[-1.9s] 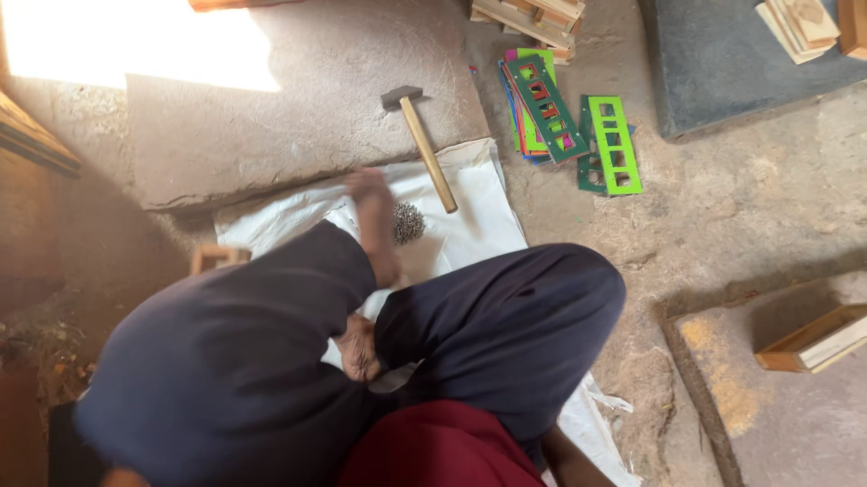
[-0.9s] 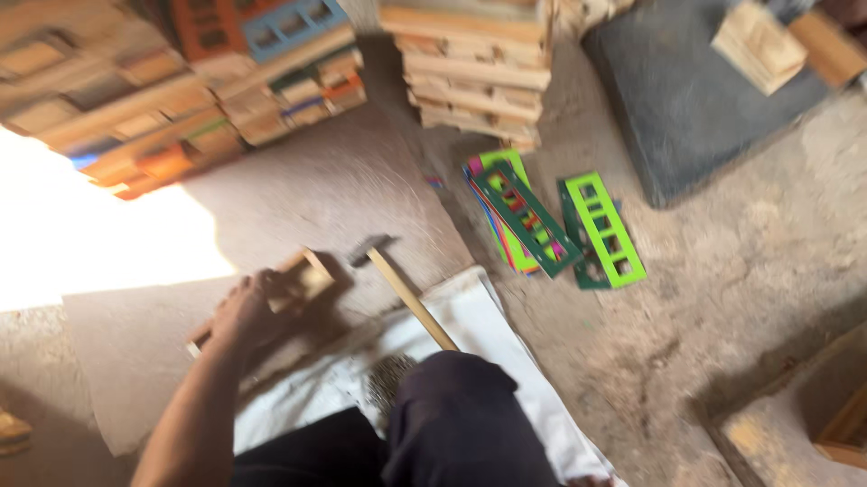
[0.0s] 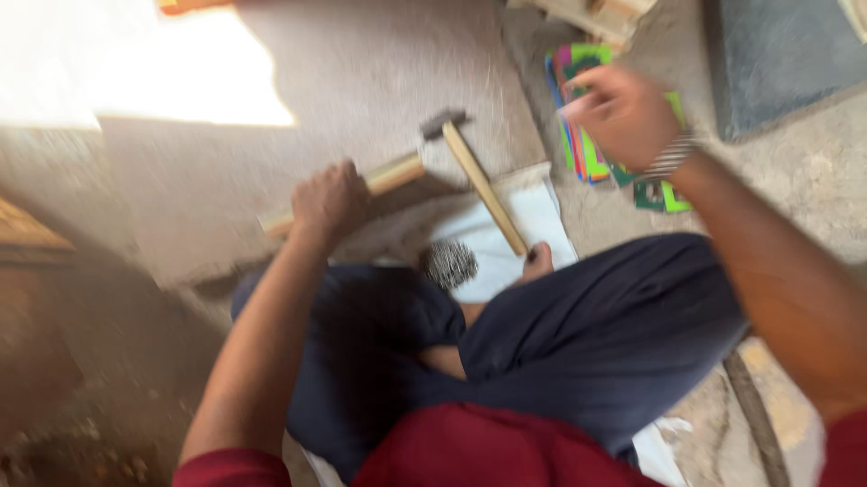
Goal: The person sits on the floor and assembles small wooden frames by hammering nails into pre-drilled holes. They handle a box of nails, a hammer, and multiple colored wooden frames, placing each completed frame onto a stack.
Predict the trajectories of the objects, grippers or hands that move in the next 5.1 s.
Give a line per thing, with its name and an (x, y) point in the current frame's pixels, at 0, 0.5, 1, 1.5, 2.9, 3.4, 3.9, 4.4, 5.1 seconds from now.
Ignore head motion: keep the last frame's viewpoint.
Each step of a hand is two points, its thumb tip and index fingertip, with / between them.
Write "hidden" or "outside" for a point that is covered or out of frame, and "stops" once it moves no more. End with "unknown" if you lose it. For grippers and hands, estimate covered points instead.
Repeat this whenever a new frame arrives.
open wooden box frame: (349, 198) (338, 180) (352, 177) (359, 169) (357, 144) (344, 150) (352, 150) stops
wooden-handled hammer: (480, 183) (472, 181) (672, 78) (486, 168) (490, 155) (498, 159) stops
dark green cutout plate: (589, 88) (589, 88) (589, 88) (589, 88) (589, 88) (599, 111) (614, 83) (343, 147) (347, 148)
left hand: (364, 189)/(348, 178) (348, 174)/(346, 164) (354, 167)/(354, 162) (375, 160)/(360, 126) (306, 172)/(308, 189) (332, 198)/(325, 193) (274, 197)/(253, 187) (254, 181)/(261, 176) (308, 189)/(256, 169)
right hand: (572, 121)/(577, 95) (469, 204)/(468, 206) (559, 166)/(580, 128) (487, 234)/(498, 211) (478, 177)/(485, 176) (588, 154)/(621, 105) (599, 137)/(649, 81) (397, 157)/(349, 99) (416, 167)/(407, 77)

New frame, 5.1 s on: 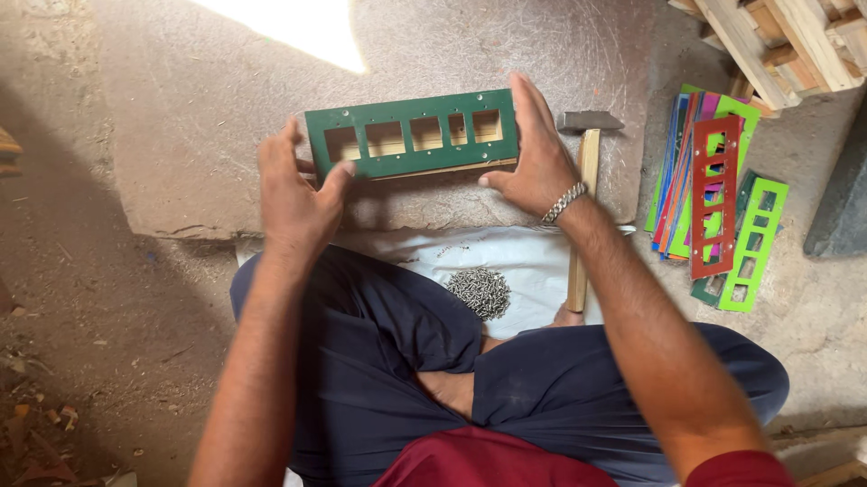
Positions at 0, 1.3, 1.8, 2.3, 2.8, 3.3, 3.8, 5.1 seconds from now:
open wooden box frame: (413, 141) (410, 112) stops
wooden-handled hammer: (584, 210) (584, 210) (584, 210) (575, 201) (571, 211) (567, 213) (568, 212) (540, 138)
dark green cutout plate: (413, 134) (411, 106) stops
left hand: (349, 168)/(291, 121) (349, 165)/(327, 131) (342, 152)/(310, 121) (476, 303)/(474, 281) (472, 281)/(469, 275) (460, 73)/(463, 74) (464, 73)/(464, 72) (467, 73)/(456, 14)
right hand: (483, 182)/(520, 72) (491, 149)/(532, 56) (483, 143)/(528, 46) (541, 271)/(589, 228) (546, 251)/(545, 234) (538, 256)/(535, 237) (561, 247)/(538, 224) (527, 213)/(556, 162)

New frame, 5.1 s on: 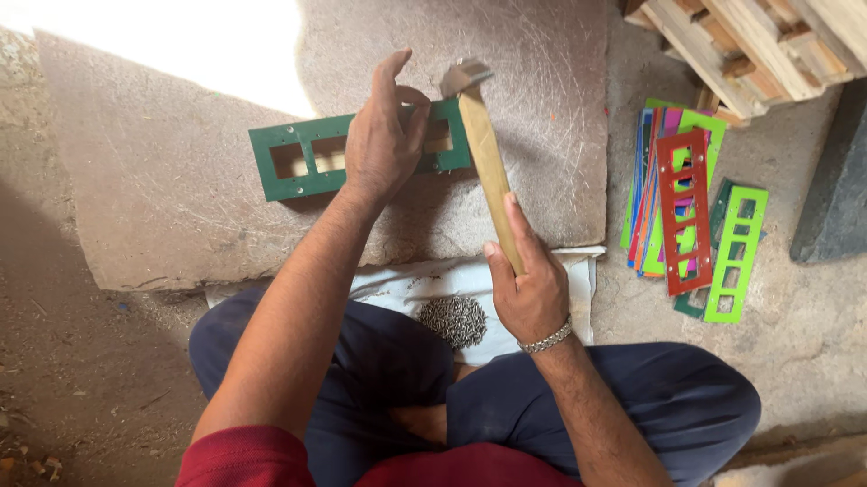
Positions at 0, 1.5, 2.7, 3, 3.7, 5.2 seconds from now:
open wooden box frame: (363, 153) (365, 151) (394, 139) (406, 143) stops
wooden-handled hammer: (490, 173) (479, 173) (548, 249) stops
dark green cutout plate: (362, 149) (363, 147) (394, 135) (406, 137) stops
left hand: (422, 108)/(403, 54) (406, 99)/(394, 61) (319, 193)/(316, 82) (379, 209)/(362, 121) (458, 317)/(461, 313) (330, 104)/(334, 104)
right hand: (486, 246)/(510, 195) (498, 227)/(519, 185) (535, 275)/(558, 237) stops

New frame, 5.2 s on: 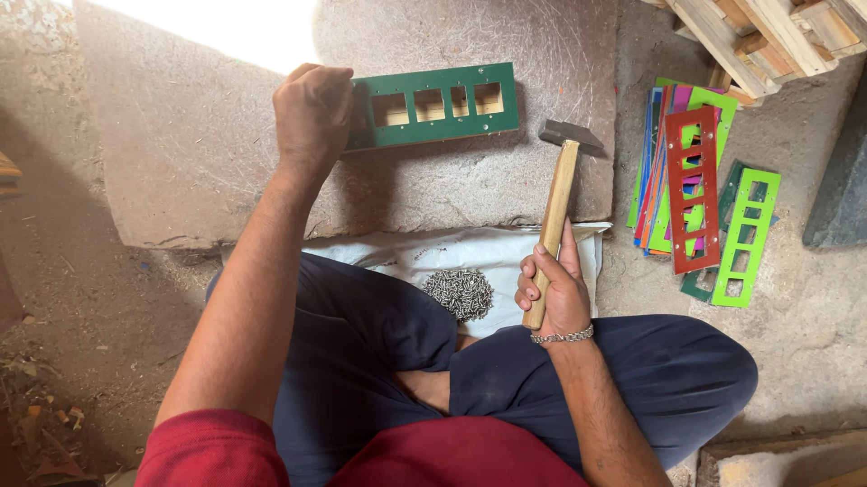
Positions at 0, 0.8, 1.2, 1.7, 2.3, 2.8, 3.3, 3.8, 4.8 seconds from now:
open wooden box frame: (417, 111) (417, 111) (417, 111) (418, 109) (418, 107) (420, 107) (411, 107) (412, 107) (368, 106)
wooden-handled hammer: (554, 223) (500, 219) (481, 216) (435, 148) (427, 126) (422, 136) (701, 137) (453, 107) (559, 230)
dark green cutout plate: (417, 107) (417, 107) (417, 107) (416, 104) (415, 102) (418, 104) (408, 102) (409, 103) (366, 104)
left hand: (345, 76)/(348, 76) (363, 80)/(362, 76) (365, 71)/(363, 72) (363, 74)/(332, 28) (357, 71)/(313, 29) (358, 71)/(316, 38) (331, 87)/(289, 27) (331, 88)/(297, 34) (403, 193)/(363, 142)
right hand: (541, 248)/(560, 212) (490, 284)/(518, 231) (475, 285)/(502, 230) (446, 223)/(462, 168) (438, 205)/(450, 149) (442, 212)/(449, 156) (576, 163)/(731, 109) (434, 185)/(452, 136) (533, 259)/(568, 223)

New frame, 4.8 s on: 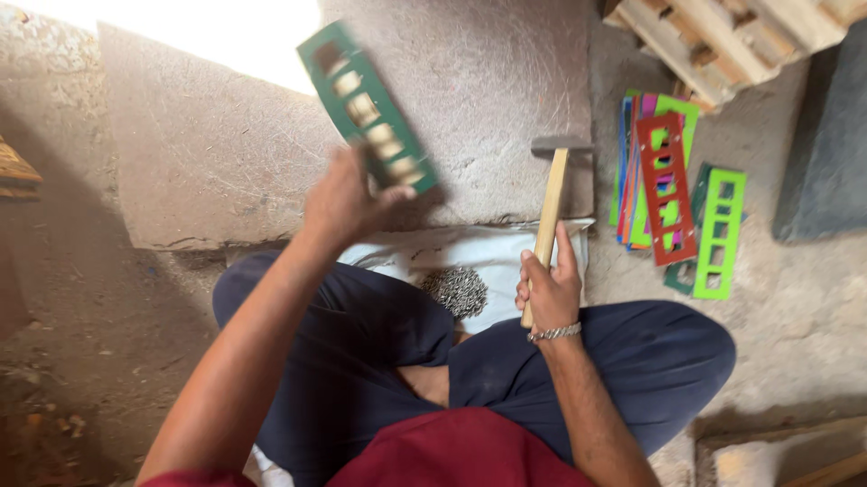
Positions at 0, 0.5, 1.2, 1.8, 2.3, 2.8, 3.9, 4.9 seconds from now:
open wooden box frame: (368, 115) (373, 152) (392, 102) (392, 93) (356, 146) stops
wooden-handled hammer: (547, 227) (541, 227) (634, 103) (533, 140) (531, 226) (519, 225) (518, 226) (506, 200)
dark green cutout plate: (367, 112) (373, 148) (379, 129) (380, 121) (355, 141) stops
left hand: (401, 196)/(363, 150) (379, 192)/(388, 122) (407, 148)/(349, 83) (412, 149)/(352, 79) (375, 160)/(375, 96) (454, 304)/(454, 275) (393, 99)/(399, 92) (414, 105)/(415, 106)
right hand: (524, 255)/(556, 222) (520, 254)/(550, 223) (596, 239)/(664, 178) (536, 262)/(572, 194) (515, 253)/(542, 213) (508, 249)/(526, 215) (506, 254)/(524, 220) (495, 263)/(521, 216)

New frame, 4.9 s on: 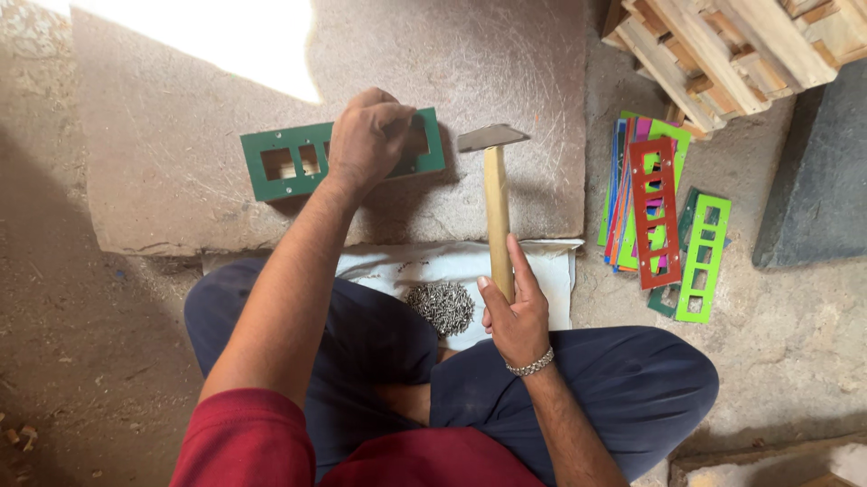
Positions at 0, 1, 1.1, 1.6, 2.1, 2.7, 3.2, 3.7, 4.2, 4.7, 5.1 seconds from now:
wooden-handled hammer: (497, 219) (455, 180) (458, 177) (463, 183) (554, 158) (479, 159) (492, 147) (506, 237) stops
left hand: (408, 116)/(409, 117) (405, 117)/(382, 72) (404, 117)/(381, 73) (399, 117)/(376, 68) (381, 108)/(370, 69) (381, 107)/(373, 76) (379, 106)/(368, 75) (384, 99)/(370, 62) (434, 302)/(439, 292) (440, 269)/(443, 263) (442, 301)/(437, 295)
right hand: (483, 282)/(511, 235) (463, 244)/(477, 195) (465, 244)/(482, 195) (462, 246)/(484, 199) (500, 234)/(527, 181) (474, 228)/(495, 188) (466, 223)/(491, 182) (490, 271)/(519, 232) (497, 261)/(501, 232) stops

